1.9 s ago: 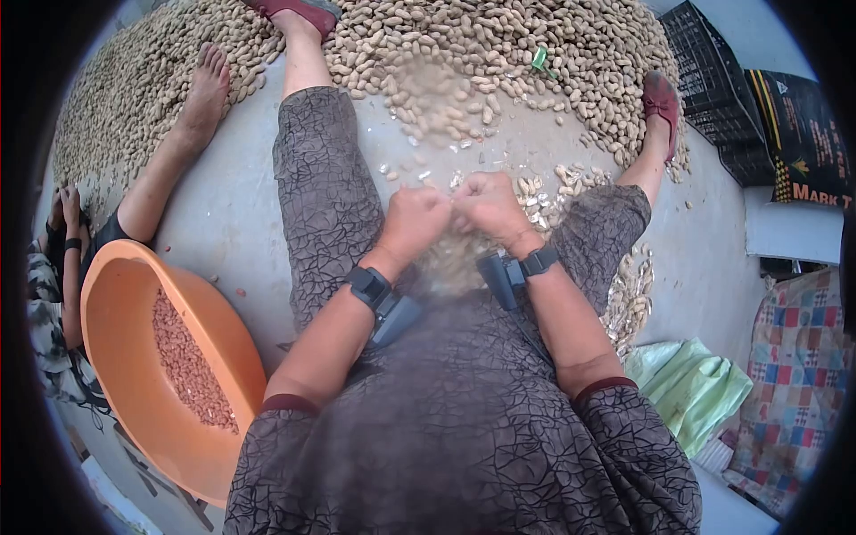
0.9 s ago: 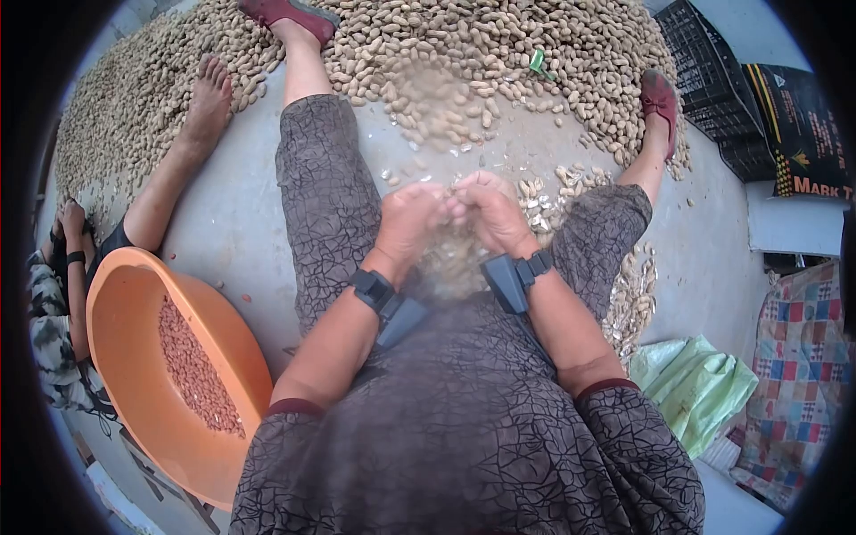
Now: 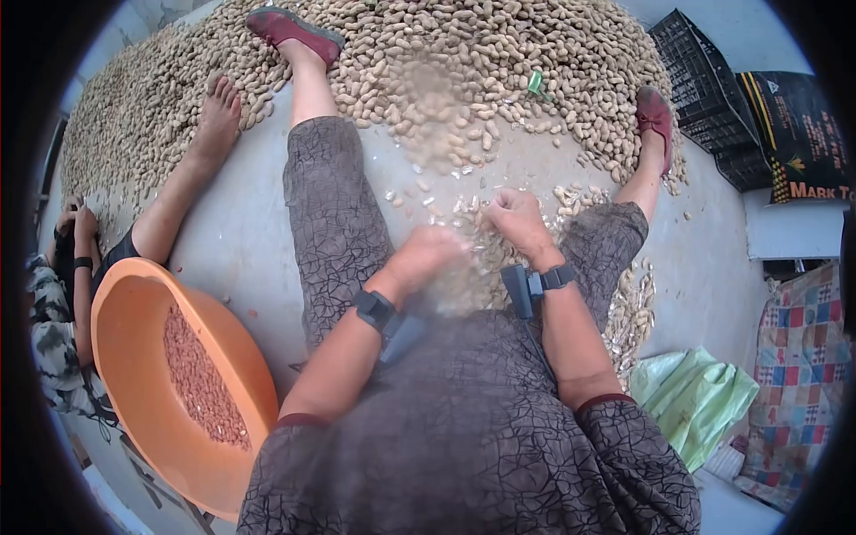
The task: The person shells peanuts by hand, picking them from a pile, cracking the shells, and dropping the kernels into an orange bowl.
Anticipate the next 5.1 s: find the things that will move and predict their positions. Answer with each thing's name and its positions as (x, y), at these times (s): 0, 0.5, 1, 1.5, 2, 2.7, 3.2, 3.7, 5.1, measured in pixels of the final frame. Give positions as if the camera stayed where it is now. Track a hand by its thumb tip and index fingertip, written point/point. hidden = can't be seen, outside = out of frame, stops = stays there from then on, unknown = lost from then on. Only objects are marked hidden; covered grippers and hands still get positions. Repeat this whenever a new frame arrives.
peanut in shell: hidden (479, 157) (466, 180) (457, 211) (455, 221) (460, 227) (456, 220) (463, 213) hidden
left hand: (468, 241)/(468, 257) (438, 218)/(446, 228) (433, 207)/(443, 209) (450, 218)/(457, 217) (456, 226)/(462, 221) (457, 239)/(468, 237) (446, 227)/(456, 224) (439, 215)/(450, 211) (431, 205)/(443, 214)
right hand: (487, 207)/(487, 214) (482, 160)/(484, 159) (469, 177)/(474, 177) (458, 217)/(455, 209) (459, 230)/(456, 227) (467, 235)/(462, 238) (460, 223)/(460, 225) (475, 214)/(467, 217) (486, 157)/(490, 149)

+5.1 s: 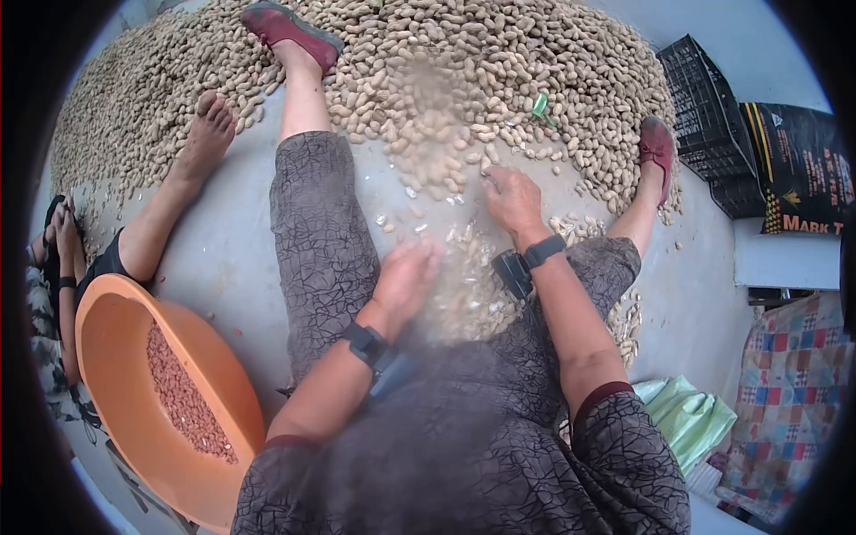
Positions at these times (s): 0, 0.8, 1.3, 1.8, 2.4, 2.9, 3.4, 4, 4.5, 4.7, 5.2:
peanut in shell: (487, 175) (451, 245) (455, 252) (454, 265) (455, 267) (454, 254) (451, 254) (440, 257) (437, 265) (438, 266) (465, 252)
left hand: (425, 238)/(437, 248) (432, 238)/(442, 239) (452, 269)/(464, 261) (451, 277)/(469, 266) (455, 286)/(473, 274) (446, 257)/(459, 251) (438, 259)/(451, 251) (425, 250)/(439, 249) (425, 246)/(436, 253) (429, 247)/(436, 259) (421, 237)/(432, 259)
right hand: (485, 187)/(489, 177) (461, 241)/(456, 241) (457, 263)/(455, 252) (452, 275)/(432, 264) (458, 274)/(438, 268) (461, 262)/(448, 270) (449, 260)/(447, 271) (441, 264)/(439, 267) (446, 276)/(448, 271) (448, 278)/(453, 271) (468, 255)/(465, 256)

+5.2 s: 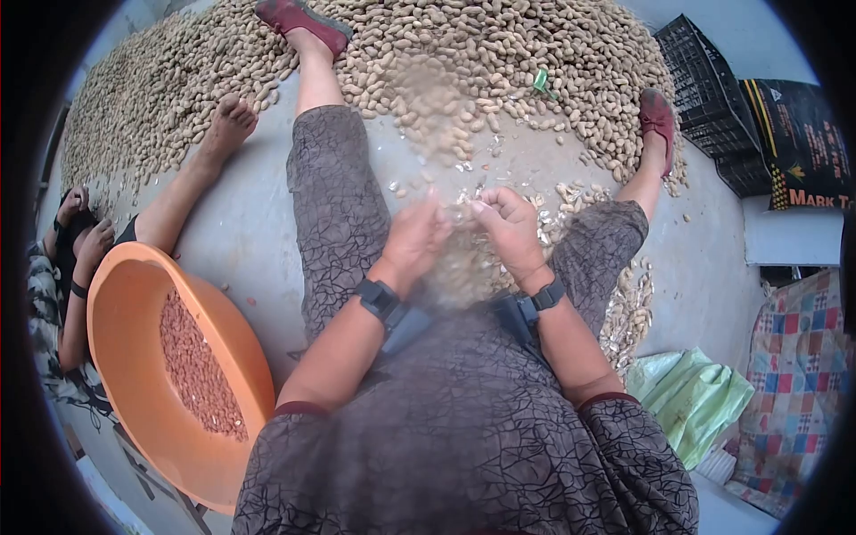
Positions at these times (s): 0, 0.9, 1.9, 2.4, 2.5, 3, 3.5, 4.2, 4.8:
peanut in shell: (473, 202) (473, 216) (477, 204) (462, 209) (465, 206) (471, 209) (479, 207) (457, 210) (462, 212)
left hand: (431, 191)/(442, 213) (471, 226)/(469, 224) (442, 196)/(440, 222) (458, 206)/(463, 228) (458, 205)/(460, 224) (470, 221)/(463, 235) (456, 212)/(464, 218) (449, 207)/(452, 211) (457, 210)/(461, 225)
right hand: (477, 204)/(474, 206) (475, 219)/(475, 218) (477, 208)/(475, 206) (467, 215)/(468, 218) (469, 212)/(470, 216) (470, 218)/(464, 221) (480, 207)/(477, 219) (461, 218)/(462, 215) (463, 220)/(465, 213)

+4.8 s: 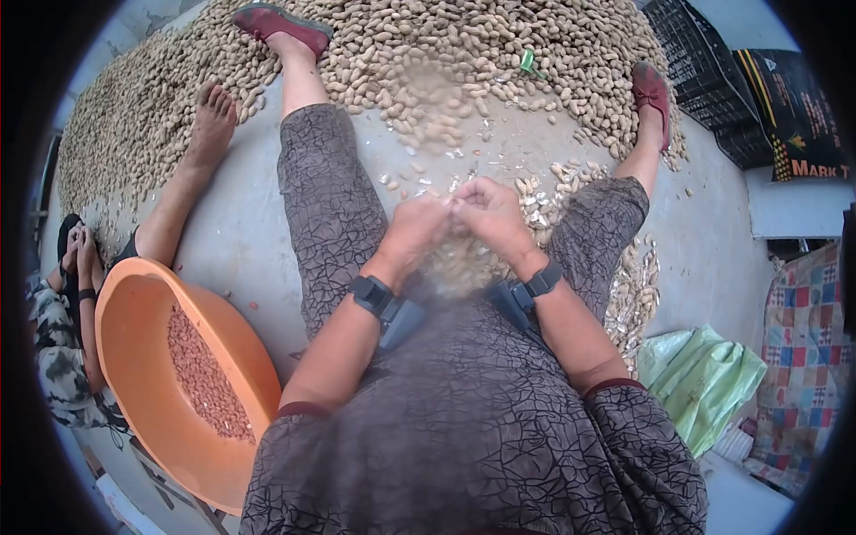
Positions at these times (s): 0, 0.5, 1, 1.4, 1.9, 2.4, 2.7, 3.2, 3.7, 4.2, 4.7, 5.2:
peanut in shell: hidden hidden hidden (450, 137) (440, 170) (445, 185) (449, 196) (449, 198) (455, 197) stops
left hand: (447, 198)/(452, 213) (436, 199)/(444, 206) (417, 185)/(429, 187) (420, 184)/(433, 188) (425, 177)/(430, 168) (445, 194)/(450, 193) (460, 202)/(466, 192) (457, 218)/(469, 212) (459, 220)/(467, 199) (450, 204)/(462, 200) (445, 202)/(452, 208) (450, 197)/(456, 184)
right hand: (454, 207)/(456, 200) (460, 204)/(461, 194) (463, 149)/(466, 146) (450, 143)/(457, 140) (446, 171)/(438, 180) (450, 182)/(440, 190) (445, 197)/(431, 197) (449, 195)/(440, 203) (451, 206)/(437, 210) (459, 188)/(448, 205) (459, 195)/(449, 196) (461, 191)/(450, 196)

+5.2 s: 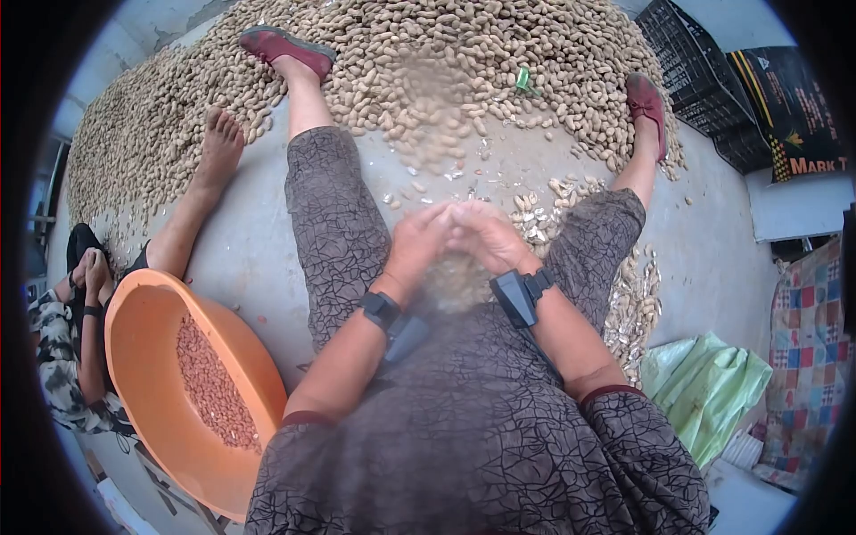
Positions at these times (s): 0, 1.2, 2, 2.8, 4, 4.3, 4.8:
handful of peanut kernels: hidden hidden hidden hidden (367, 235) (240, 284) (180, 367)
left hand: (448, 215)/(454, 203) (438, 210)/(450, 214) (448, 215)/(454, 223) (458, 237)/(465, 238) (367, 205)/(384, 211) (226, 239)/(242, 241) (171, 342)/(165, 348)
right hand: (458, 209)/(448, 214) (444, 221)/(441, 219) (460, 217)/(461, 212) (458, 229)/(456, 224) (477, 219)/(483, 220) stops

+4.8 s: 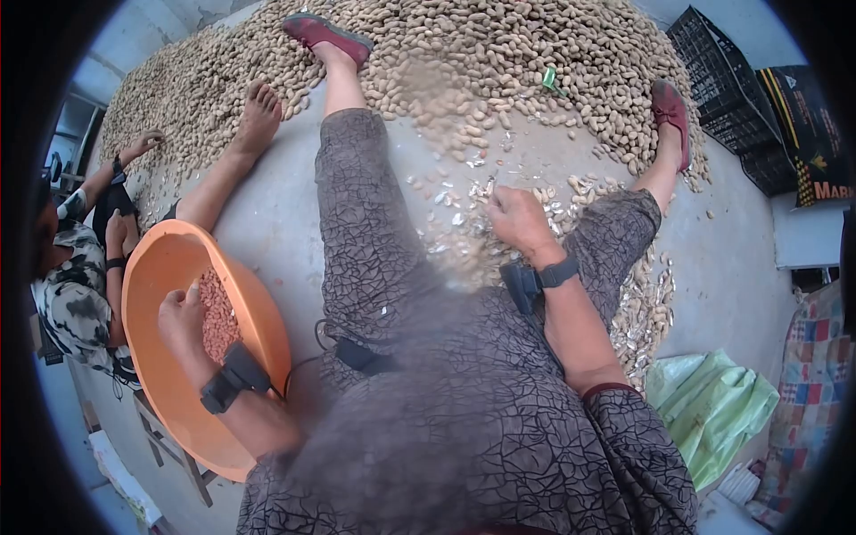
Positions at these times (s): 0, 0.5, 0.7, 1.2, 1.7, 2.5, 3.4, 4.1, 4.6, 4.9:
peanut in shell: hidden hidden hidden (485, 148) (464, 145) (461, 146) (475, 153) (472, 153) (467, 158) (466, 147)
left hand: (187, 283)/(180, 290) (360, 153)/(363, 148) (433, 138)/(444, 147) (445, 170)/(454, 175) (436, 153)/(458, 161) (454, 151)/(464, 143) (474, 161)/(488, 152) (473, 164)/(484, 149) (463, 160)/(478, 156) (458, 153)/(469, 150)
right hand: (490, 203)/(494, 207) (500, 180)/(506, 180) (492, 157)/(499, 158) (482, 152)/(489, 153) (467, 142)/(469, 139) (462, 140)/(459, 147) (467, 151)/(457, 152) (461, 152)/(454, 153) (456, 168)/(456, 164) (471, 154)/(468, 157)

